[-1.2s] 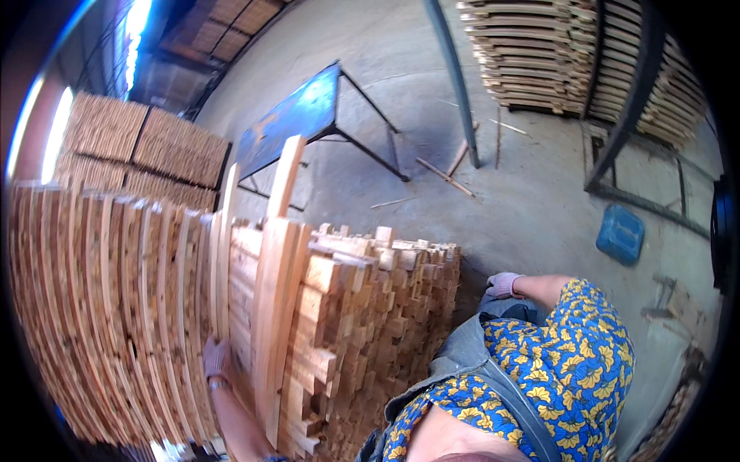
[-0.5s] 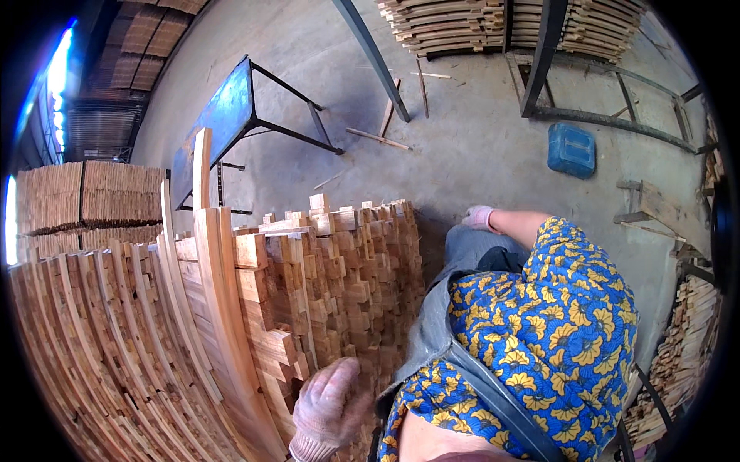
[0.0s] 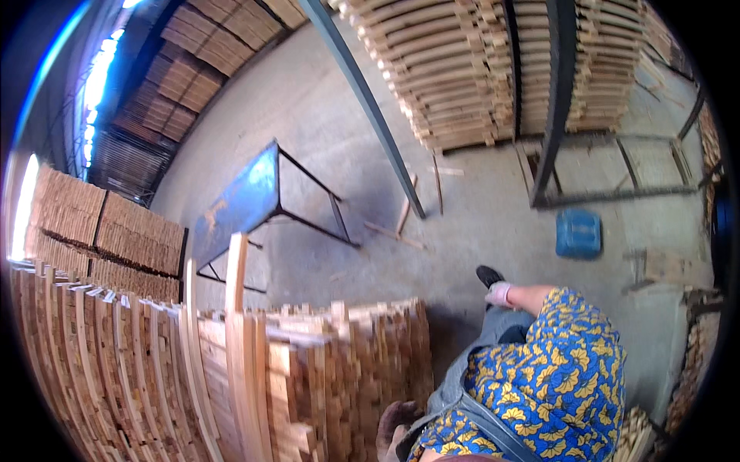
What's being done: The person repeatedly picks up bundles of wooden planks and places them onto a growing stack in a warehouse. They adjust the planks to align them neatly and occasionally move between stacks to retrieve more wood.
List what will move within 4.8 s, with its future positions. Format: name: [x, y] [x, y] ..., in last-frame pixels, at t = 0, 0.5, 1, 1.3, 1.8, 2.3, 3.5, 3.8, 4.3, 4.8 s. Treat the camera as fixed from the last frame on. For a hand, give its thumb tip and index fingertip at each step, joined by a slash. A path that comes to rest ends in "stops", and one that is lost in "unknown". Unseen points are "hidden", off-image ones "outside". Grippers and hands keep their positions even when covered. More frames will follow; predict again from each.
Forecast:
left hand: [407, 420]/[400, 402] [422, 233]/[418, 227] [377, 206]/[372, 200] [359, 196]/[356, 191] [358, 163]/[358, 164] [368, 149]/[369, 155] [336, 291]/[312, 301] [345, 305]/[325, 321] [358, 328]/[337, 332] [347, 311]/[325, 320]
right hand: [489, 302]/[494, 302] [421, 162]/[425, 151] [329, 50]/[348, 29] [324, 49]/[336, 30] [331, 39]/[335, 30] [355, 30]/[362, 17] [394, 181]/[405, 185] [327, 190]/[337, 198] [277, 188]/[284, 188] [279, 186]/[285, 196]

